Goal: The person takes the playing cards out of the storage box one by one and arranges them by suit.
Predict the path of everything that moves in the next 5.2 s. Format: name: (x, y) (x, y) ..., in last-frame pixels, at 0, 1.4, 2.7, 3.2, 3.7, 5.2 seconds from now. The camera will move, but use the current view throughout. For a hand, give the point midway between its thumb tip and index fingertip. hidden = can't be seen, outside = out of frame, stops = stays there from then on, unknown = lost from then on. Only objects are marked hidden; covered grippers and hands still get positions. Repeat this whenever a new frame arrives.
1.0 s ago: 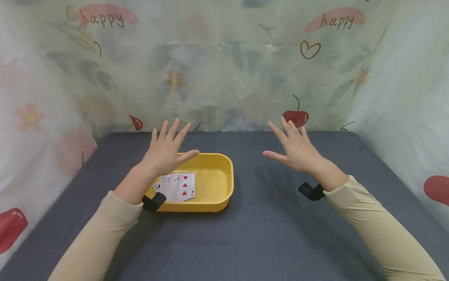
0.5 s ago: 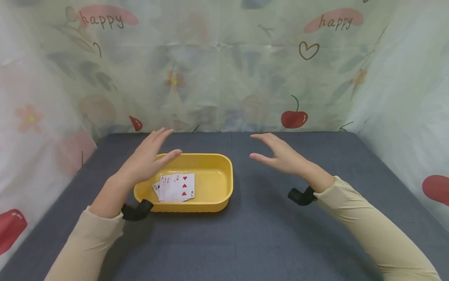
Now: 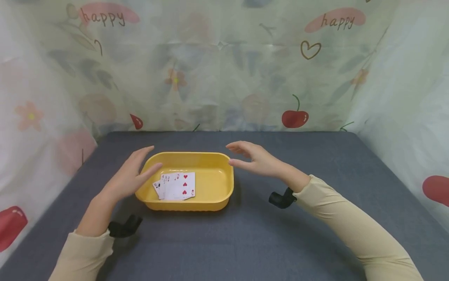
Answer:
three of hearts card: (185, 185) (185, 185) (185, 187) (180, 182) (194, 166) (246, 145)
left hand: (161, 154) (157, 165) stops
right hand: (228, 154) (184, 163) (188, 178) (184, 170) (196, 152) (247, 139)

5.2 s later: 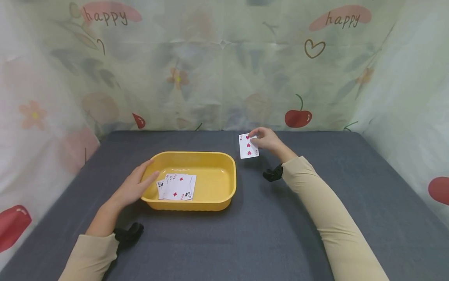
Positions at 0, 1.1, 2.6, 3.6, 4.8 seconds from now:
right hand: (249, 139) (244, 142) (214, 142) (182, 166) (184, 179)

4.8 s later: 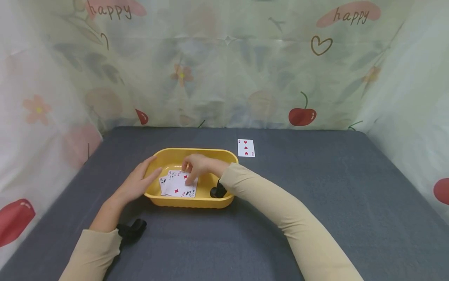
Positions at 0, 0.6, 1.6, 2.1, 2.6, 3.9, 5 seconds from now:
two of diamonds card: (180, 183) (180, 182) (187, 167) (200, 160) (218, 155) (266, 144) (267, 146)
right hand: (187, 176) (189, 176) (194, 157) (201, 150) (218, 143) (267, 140) (268, 143)

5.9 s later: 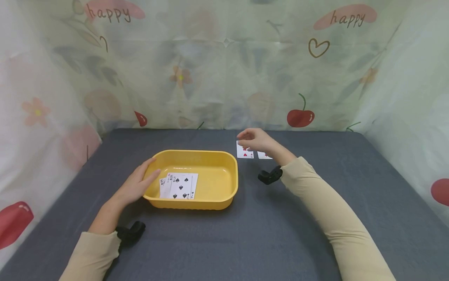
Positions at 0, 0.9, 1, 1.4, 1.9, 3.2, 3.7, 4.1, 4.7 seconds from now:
five of spades card: (181, 187) (181, 187) (181, 187) (181, 187) (181, 187) (177, 175) (190, 161) (208, 150) (249, 141)
right hand: (238, 141) (192, 159) (189, 162) (186, 168) (187, 174) (188, 170) (198, 153) (214, 143) (252, 134)

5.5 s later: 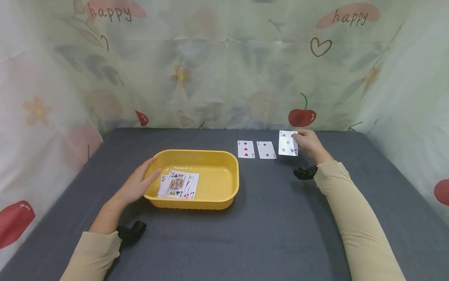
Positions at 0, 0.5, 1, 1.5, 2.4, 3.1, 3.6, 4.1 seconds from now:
right hand: (291, 134) (293, 139) (291, 140) (291, 142) (260, 137) (210, 146) (190, 155) (180, 166)

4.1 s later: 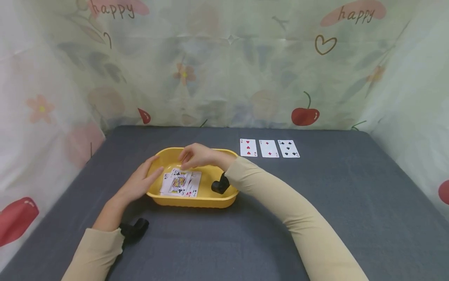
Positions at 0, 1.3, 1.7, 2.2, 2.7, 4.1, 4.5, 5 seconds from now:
king of clubs card: (180, 182) (180, 182) (178, 184) (177, 182) (178, 173) (251, 145) (280, 142) (305, 142)
right hand: (182, 164) (183, 175) (184, 177) (185, 176) (188, 165) (253, 139) (280, 138) (305, 138)

